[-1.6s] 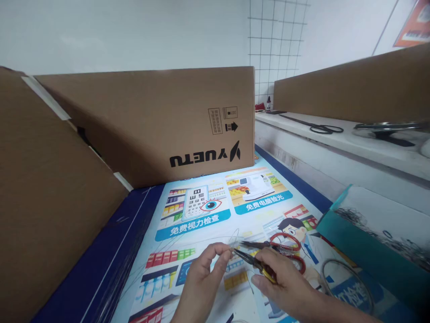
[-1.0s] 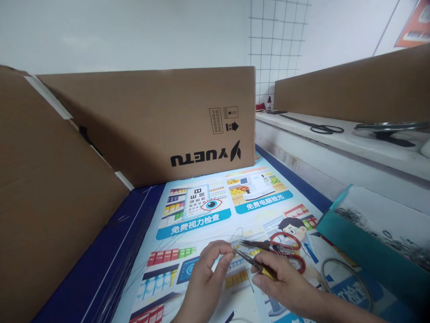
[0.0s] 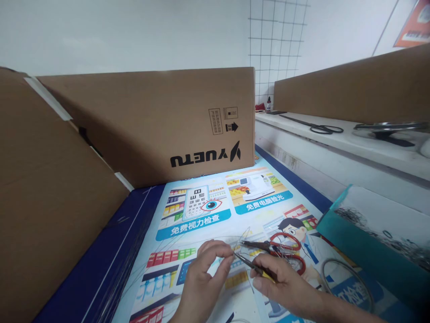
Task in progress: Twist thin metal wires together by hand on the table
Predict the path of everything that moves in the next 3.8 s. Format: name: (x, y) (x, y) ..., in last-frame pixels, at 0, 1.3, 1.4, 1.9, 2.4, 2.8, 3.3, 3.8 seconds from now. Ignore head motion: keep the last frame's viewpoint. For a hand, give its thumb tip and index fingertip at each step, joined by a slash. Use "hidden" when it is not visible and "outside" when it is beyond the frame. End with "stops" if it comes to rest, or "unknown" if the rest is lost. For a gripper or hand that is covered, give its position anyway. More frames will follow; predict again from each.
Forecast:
left hand: (230, 257)/(233, 256) (229, 259)/(231, 259) (229, 259)/(230, 260) (230, 260)/(232, 261) (232, 258)/(238, 259) stops
right hand: (254, 281)/(255, 283) (254, 281)/(261, 284) (254, 282)/(261, 285) (254, 283)/(261, 286) (253, 278)/(261, 283) (253, 272)/(259, 280) (253, 278)/(262, 284) (255, 278)/(263, 284)

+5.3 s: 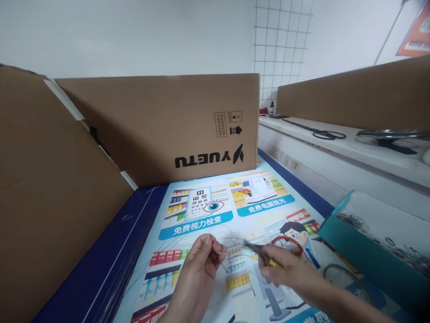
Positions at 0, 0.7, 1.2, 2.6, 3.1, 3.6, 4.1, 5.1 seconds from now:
yellow-handled needle-nose pliers: (262, 254) (255, 243) (259, 242) (260, 241) (260, 242) (264, 241) (260, 245) (261, 242)
thin wire looped around a clear lens: (227, 249) (241, 257) (242, 259) (244, 259) (244, 259) (246, 259) (242, 261) (241, 258)
left hand: (212, 237)/(215, 243) (232, 247)/(235, 259) (233, 247)/(235, 262) (237, 252)/(243, 264) (234, 250)/(239, 262) (236, 251)/(244, 255) (236, 248)/(241, 258) (234, 249)/(237, 261)
right hand: (261, 273)/(263, 272) (254, 257)/(252, 250) (255, 255)/(253, 250) (255, 253)/(255, 248) (254, 254)/(255, 251) (258, 249)/(258, 245) (252, 257)/(253, 251) (251, 256)/(254, 252)

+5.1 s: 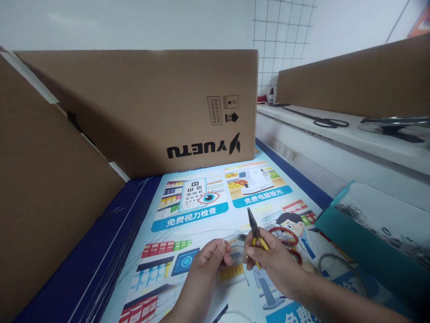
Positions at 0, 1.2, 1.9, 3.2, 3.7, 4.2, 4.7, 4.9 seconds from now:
left hand: (228, 241)/(231, 253) (235, 252)/(241, 258) (235, 252)/(242, 258) (228, 243)/(233, 248) (226, 242)/(230, 243) (229, 243)/(231, 248) (232, 246)/(234, 255) (232, 247)/(233, 255)
right hand: (246, 248)/(249, 244) (244, 250)/(249, 245) (245, 250)/(250, 244) (252, 239)/(256, 234) (247, 250)/(252, 241) (249, 246)/(253, 239) stops

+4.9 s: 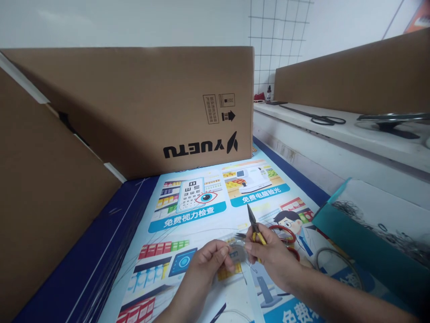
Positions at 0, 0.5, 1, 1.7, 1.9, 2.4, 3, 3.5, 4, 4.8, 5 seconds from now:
yellow-handled needle-nose pliers: (255, 231) (253, 234) (251, 238) (250, 240) (250, 240) (256, 232) (253, 234) (249, 240) (239, 287) (242, 273) (246, 251)
thin wire looped around a clear lens: (237, 250) (237, 253) (236, 257) (238, 258) (238, 258) (239, 251) (234, 250) (206, 241) (203, 246) stops
left hand: (230, 246)/(231, 255) (233, 247)/(235, 249) (234, 254)/(239, 259) (233, 260)/(246, 254) (228, 264)/(244, 256) (232, 244)/(236, 247) (231, 245)/(230, 255) (202, 228)/(205, 230) (196, 230)/(199, 232) (188, 234)/(192, 235) (185, 236)/(193, 235)
right hand: (246, 246)/(251, 239) (243, 250)/(247, 242) (241, 256)/(246, 248) (242, 259)/(244, 250) (243, 259)/(245, 249) (246, 242)/(251, 237) (244, 250)/(248, 241) (245, 256)/(245, 249) (247, 314)/(241, 288) (249, 289)/(242, 274) (251, 263)/(242, 249)

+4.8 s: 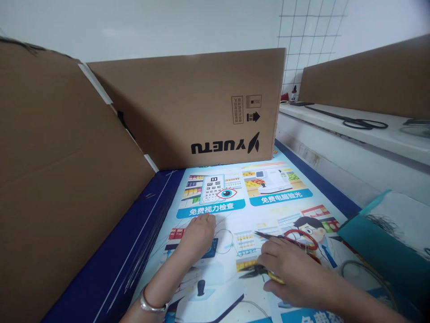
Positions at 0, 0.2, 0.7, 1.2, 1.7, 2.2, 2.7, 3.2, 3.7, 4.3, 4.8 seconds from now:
yellow-handled needle-nose pliers: (261, 270) (265, 250) (268, 230) (264, 217) stops
thin wire looped around a clear lens: (224, 240) (224, 240) (224, 239) (224, 240) (234, 242) (239, 241) (243, 243) (245, 242) (241, 240) stops
left hand: (210, 225)/(213, 226) (208, 227)/(214, 227) (215, 232)/(213, 225) (215, 226)/(214, 223) (228, 243)/(235, 244) (227, 226)/(233, 235) (234, 230)/(239, 240) (237, 232)/(241, 241) (232, 228)/(237, 237) stops
right hand: (268, 286)/(261, 271) (270, 263)/(261, 247) (269, 238)/(268, 231) (260, 225)/(257, 213) (240, 234)/(236, 235) (274, 290)/(270, 298) (277, 296)/(270, 299) (272, 300)/(269, 307) (250, 287)/(249, 297) (246, 283)/(245, 293) (247, 285)/(246, 294)

